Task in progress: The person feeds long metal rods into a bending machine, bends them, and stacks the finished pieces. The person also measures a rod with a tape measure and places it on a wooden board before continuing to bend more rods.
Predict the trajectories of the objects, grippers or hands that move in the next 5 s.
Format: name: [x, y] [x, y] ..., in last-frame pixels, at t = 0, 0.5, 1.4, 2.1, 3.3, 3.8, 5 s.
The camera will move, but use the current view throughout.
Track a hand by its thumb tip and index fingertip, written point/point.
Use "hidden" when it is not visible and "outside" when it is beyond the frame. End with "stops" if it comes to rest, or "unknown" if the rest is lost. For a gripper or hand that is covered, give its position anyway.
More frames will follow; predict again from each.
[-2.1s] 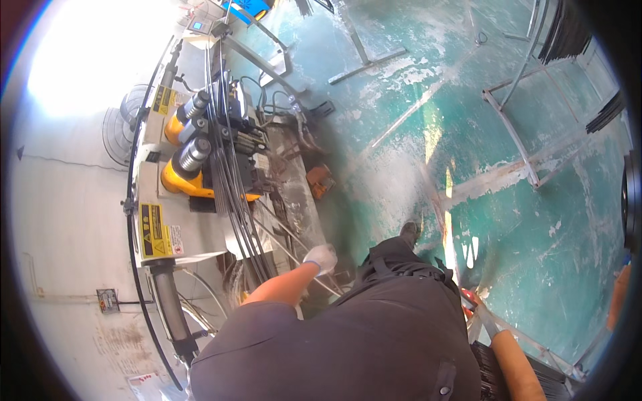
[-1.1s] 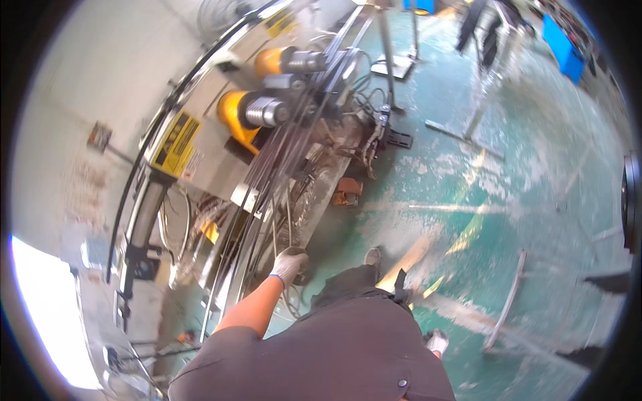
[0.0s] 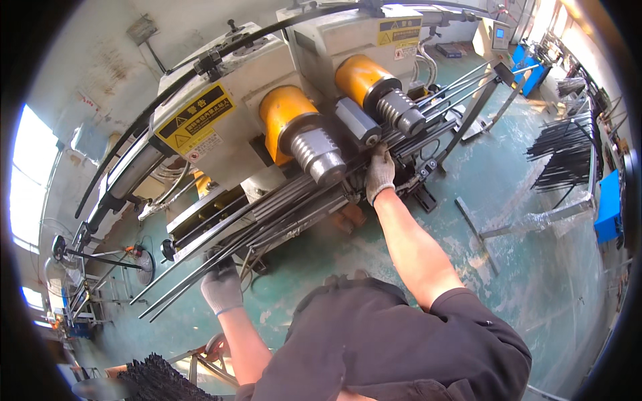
bundle of long dark metal rods: [336, 175] [330, 172] [349, 163] [350, 158] [354, 158] [339, 165] [339, 165]
left hand: [218, 262]/[211, 247] [182, 236]/[189, 234] [163, 264]/[171, 262] [155, 286]/[161, 284] [208, 243]/[221, 234] [185, 385]/[179, 386] [232, 375]/[233, 365]
right hand: [383, 139]/[368, 138] [365, 145]/[362, 141] [361, 148]/[363, 143] [373, 136]/[369, 129] [378, 142]/[376, 138] [373, 251]/[378, 259] [307, 228]/[296, 234]

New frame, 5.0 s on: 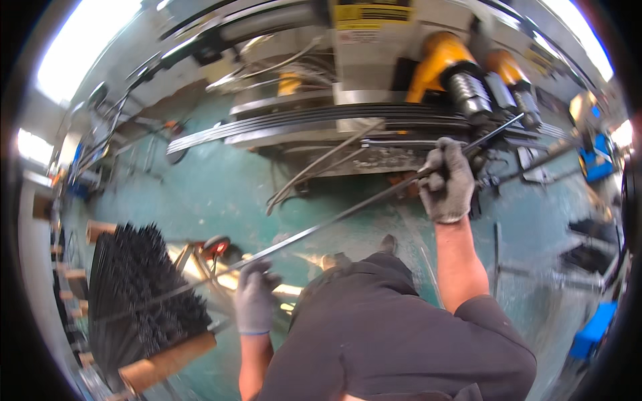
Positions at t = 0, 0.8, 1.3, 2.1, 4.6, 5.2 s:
bundle of long dark metal rods: [441, 114] [441, 114] [441, 114] [462, 127] [373, 83] [428, 85]
single long dark metal rod: [336, 218] [448, 141] [461, 132] [461, 134] hidden hidden
left hand: [259, 272]/[263, 262] [284, 143]/[293, 146] [337, 116]/[345, 121] [315, 126]/[324, 134] [175, 151]/[183, 148] [168, 153]/[175, 149]
right hand: [454, 142]/[439, 143] [505, 134]/[503, 131] [490, 124]/[487, 122] [490, 125]/[483, 127] [438, 217]/[441, 223] [433, 241]/[432, 250]

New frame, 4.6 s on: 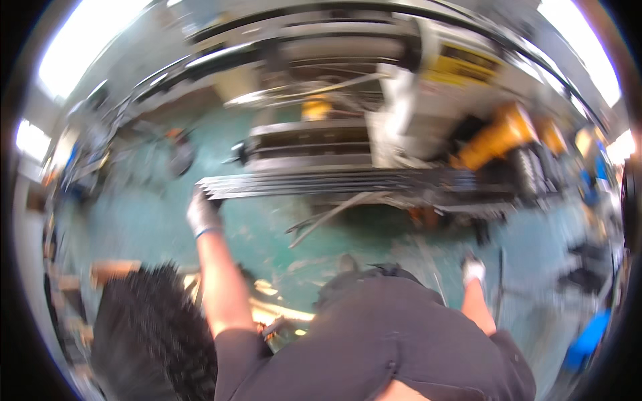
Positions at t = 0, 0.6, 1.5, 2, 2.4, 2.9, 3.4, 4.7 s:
bundle of long dark metal rods: [492, 180] [527, 182] stops
left hand: [199, 184]/[208, 181] [192, 189]/[198, 181] [354, 235]/[356, 239] [365, 229]/[363, 230] [350, 232]/[352, 232] [400, 245]/[397, 243] [427, 248]/[424, 241] [573, 228]/[575, 213]
right hand: [464, 257]/[465, 261] [460, 279]/[457, 286] [471, 238]/[469, 243] [461, 291]/[461, 297] [465, 282]/[464, 286] [489, 282]/[484, 277] [495, 282]/[488, 275] [530, 248]/[526, 242]

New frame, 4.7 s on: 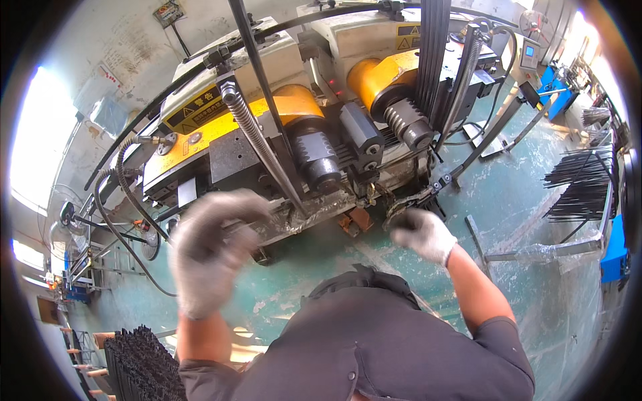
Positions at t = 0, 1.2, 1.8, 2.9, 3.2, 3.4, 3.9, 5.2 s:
bundle of long dark metal rods: [366, 155] [364, 163] [364, 172] [399, 207] [508, 264] [557, 286] [590, 257] hidden
left hand: [260, 233]/[261, 207] outside outside [118, 140]/[135, 118] [272, 282]/[291, 277] [385, 286]/[392, 286] [489, 279]/[489, 278] [340, 400]/[339, 397]
right hand: [398, 235]/[397, 227] [380, 131]/[381, 127] [373, 143]/[374, 140] [415, 182]/[412, 179] [522, 247]/[520, 247] [574, 271]/[573, 270] [603, 241]/[604, 239] [385, 291]/[382, 283]

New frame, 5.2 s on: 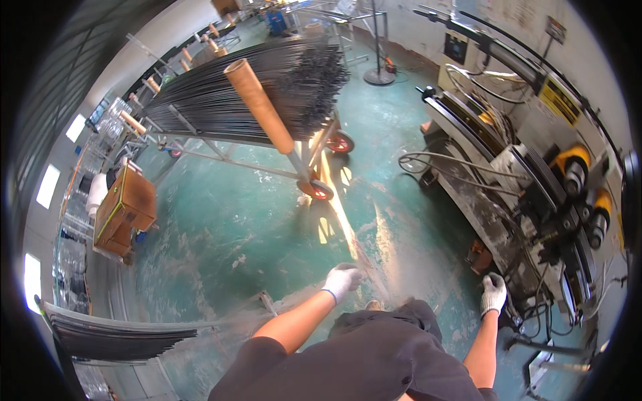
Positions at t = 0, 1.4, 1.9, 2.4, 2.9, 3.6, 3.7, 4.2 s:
bundle of long dark metal rods: hidden hidden hidden [302, 119] [327, 85] [456, 150] [485, 155] [523, 173]
left hand: [359, 271]/[358, 269] [269, 171]/[272, 171] [280, 157]/[284, 157] [300, 101]/[314, 104] [312, 76]/[325, 78] [415, 56]/[421, 56] [450, 86]/[455, 89] [456, 82]/[460, 84]
right hand: [484, 279]/[487, 276] [275, 82]/[281, 80] [275, 71]/[285, 73] [475, 125]/[475, 118] [479, 135]/[486, 138] [545, 330]/[548, 332] [535, 277]/[542, 267] [567, 269]/[565, 267]

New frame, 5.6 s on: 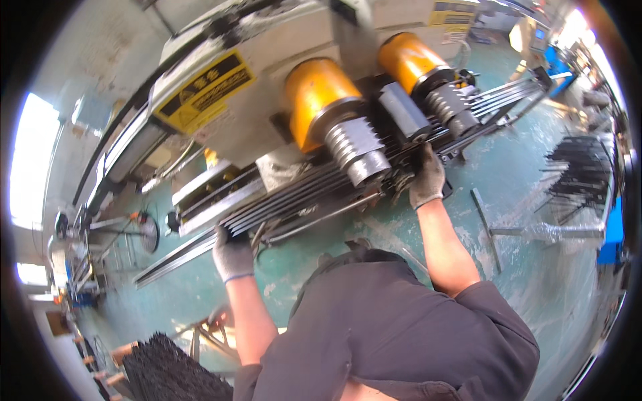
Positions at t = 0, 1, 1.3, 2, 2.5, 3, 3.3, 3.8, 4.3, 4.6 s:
bundle of long dark metal rods: [366, 168] [296, 192] [185, 255] [203, 242] [211, 233] [387, 143] stops
left hand: [216, 225]/[224, 214] [175, 261]/[184, 245] [141, 289]/[149, 278] [141, 279]/[142, 271] [136, 286]/[140, 273] [247, 272]/[252, 268] [272, 254]/[273, 253] [283, 260]/[284, 260] [259, 235]/[259, 227] [211, 231]/[219, 215]
right hand: [427, 145]/[415, 143] [407, 220]/[406, 221] [394, 253]/[394, 256] [387, 266]/[390, 267] [374, 258]/[379, 259] [399, 236]/[403, 239] [398, 200]/[401, 200] [410, 264]/[416, 266] [411, 233]/[415, 233] [420, 188]/[419, 184]

